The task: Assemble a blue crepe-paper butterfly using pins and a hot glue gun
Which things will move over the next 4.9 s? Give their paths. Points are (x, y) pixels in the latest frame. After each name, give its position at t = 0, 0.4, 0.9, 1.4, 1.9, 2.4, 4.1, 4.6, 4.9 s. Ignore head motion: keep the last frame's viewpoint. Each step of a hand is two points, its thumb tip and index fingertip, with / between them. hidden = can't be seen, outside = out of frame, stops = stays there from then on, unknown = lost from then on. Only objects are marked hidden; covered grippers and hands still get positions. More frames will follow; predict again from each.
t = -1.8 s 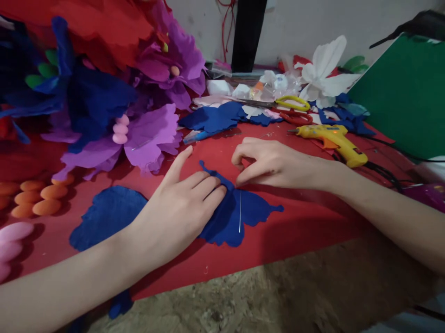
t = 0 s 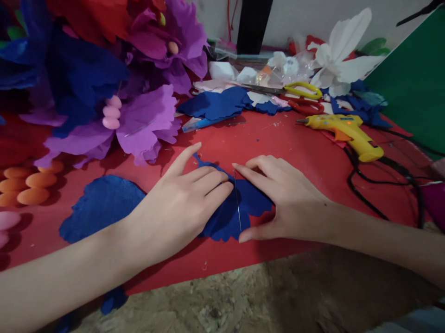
yellow hot glue gun: (344, 130) (344, 130) (344, 130) (344, 130) (344, 130) (344, 130) (344, 130) (344, 130) (353, 123)
left hand: (226, 193)/(228, 194) (219, 186)/(228, 194) (224, 193)/(241, 177) (222, 188)/(246, 167) (222, 189)/(245, 168) (223, 191)/(242, 167) (235, 222)/(242, 173) (224, 212)/(243, 174) (235, 220)/(242, 174)
right hand: (237, 249)/(231, 171) (264, 215)/(239, 209) (264, 223)/(236, 213) (263, 222)/(236, 214) (265, 221)/(237, 213) (263, 222)/(238, 213) (314, 149)/(310, 154) unknown

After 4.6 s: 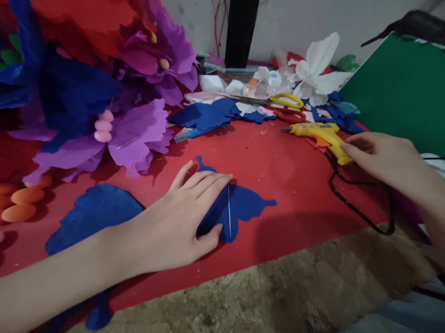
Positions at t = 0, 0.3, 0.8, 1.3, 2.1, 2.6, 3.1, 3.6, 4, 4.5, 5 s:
yellow hot glue gun: (324, 136) (332, 130) (340, 123) (291, 150) (286, 174) (287, 171) (291, 161) (289, 153) (293, 162) (284, 169) (282, 169)
left hand: (216, 219)/(233, 181) (226, 226)/(233, 182) (230, 229)/(234, 182) (234, 236)/(233, 183) stops

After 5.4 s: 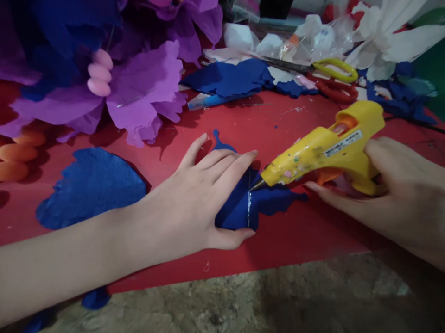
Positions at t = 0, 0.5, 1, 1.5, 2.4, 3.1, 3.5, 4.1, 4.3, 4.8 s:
yellow hot glue gun: (333, 149) (335, 139) (338, 153) (335, 163) (341, 163) (333, 156) (343, 141) (337, 149) stops
right hand: (309, 182)/(364, 186) (309, 172)/(341, 167) (314, 186)/(356, 179) (321, 196)/(365, 190) (321, 203)/(346, 185) (311, 191)/(350, 181) (317, 175)/(338, 154) (320, 176)/(334, 161) (321, 175)/(335, 162) (309, 184)/(348, 181)

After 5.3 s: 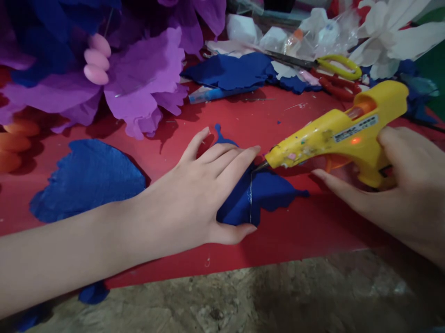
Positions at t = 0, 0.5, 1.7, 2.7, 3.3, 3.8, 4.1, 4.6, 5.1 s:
blue crepe-paper wing: (249, 193) (249, 193) (249, 193) (249, 193) (249, 193) (249, 193) (245, 192) (273, 168) (291, 158)
yellow hot glue gun: (346, 132) (349, 130) (403, 116) (422, 87) outside stops
thin metal pin: (251, 195) (251, 195) (262, 197) hidden hidden hidden hidden hidden hidden
left hand: (252, 224)/(257, 154) (253, 223)/(257, 154) (260, 189)/(262, 158) (282, 311)/(273, 184) (301, 272)/(277, 166) (288, 221)/(273, 153) (263, 163)/(252, 152) (275, 149)/(260, 160) (280, 168)/(266, 187)
right hand: (312, 167)/(341, 150) (310, 165)/(339, 147) (320, 166)/(334, 133) (359, 118)/(371, 123) (361, 120)/(354, 120) (269, 176)/(270, 175) (272, 170)/(275, 175) (289, 147)/(279, 155) (280, 169)/(282, 174)

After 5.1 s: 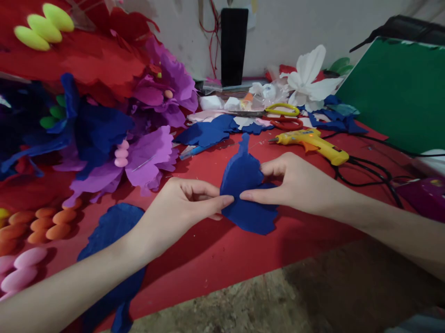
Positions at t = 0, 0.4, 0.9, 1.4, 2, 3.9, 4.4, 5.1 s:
blue crepe-paper wing: (247, 191) (241, 183) (242, 201) (246, 232) (216, 239) (218, 220) stops
left hand: (235, 201)/(230, 214) (227, 189)/(219, 199) (237, 204)/(232, 220) (235, 221)/(226, 234) (226, 198)/(220, 214) (242, 240)/(254, 219) (252, 259)/(254, 216) (206, 188)/(220, 196)
right hand: (235, 202)/(242, 203) (248, 180)/(256, 185) (236, 191)/(239, 190) (235, 210)/(241, 207) (233, 162)/(238, 172) unknown

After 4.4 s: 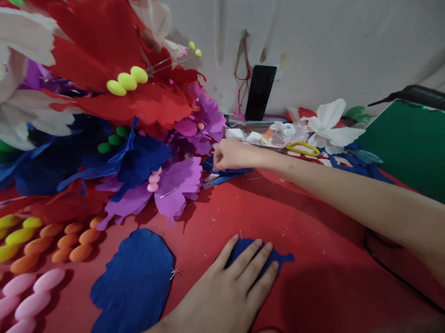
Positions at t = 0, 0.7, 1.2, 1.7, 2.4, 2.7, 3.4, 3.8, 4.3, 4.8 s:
blue crepe-paper wing: (249, 261) (249, 261) (249, 261) (249, 261) (249, 261) (249, 261) (258, 260) (260, 268) (257, 271) (250, 257)
thin metal pin: hidden (274, 255) (272, 247) (269, 253) (270, 270) (270, 281) (270, 281) (267, 269) (270, 276) (282, 275)
left hand: (282, 327)/(279, 265) (239, 231)/(248, 239) (241, 244)/(219, 261) (236, 210)/(236, 234) (214, 190)/(263, 224) (241, 217)/(248, 232) (260, 289)/(255, 260) (253, 290)/(256, 271) (264, 291)/(253, 291) (267, 304)/(263, 322)
right hand: (216, 172)/(217, 172) (268, 268)/(258, 263) (275, 257)/(258, 255) (273, 261)/(259, 267) (194, 298)/(219, 269) (230, 243)/(257, 271) (291, 263)/(272, 265) (263, 249)/(253, 244) (260, 261)/(260, 268) (268, 255)/(272, 263)

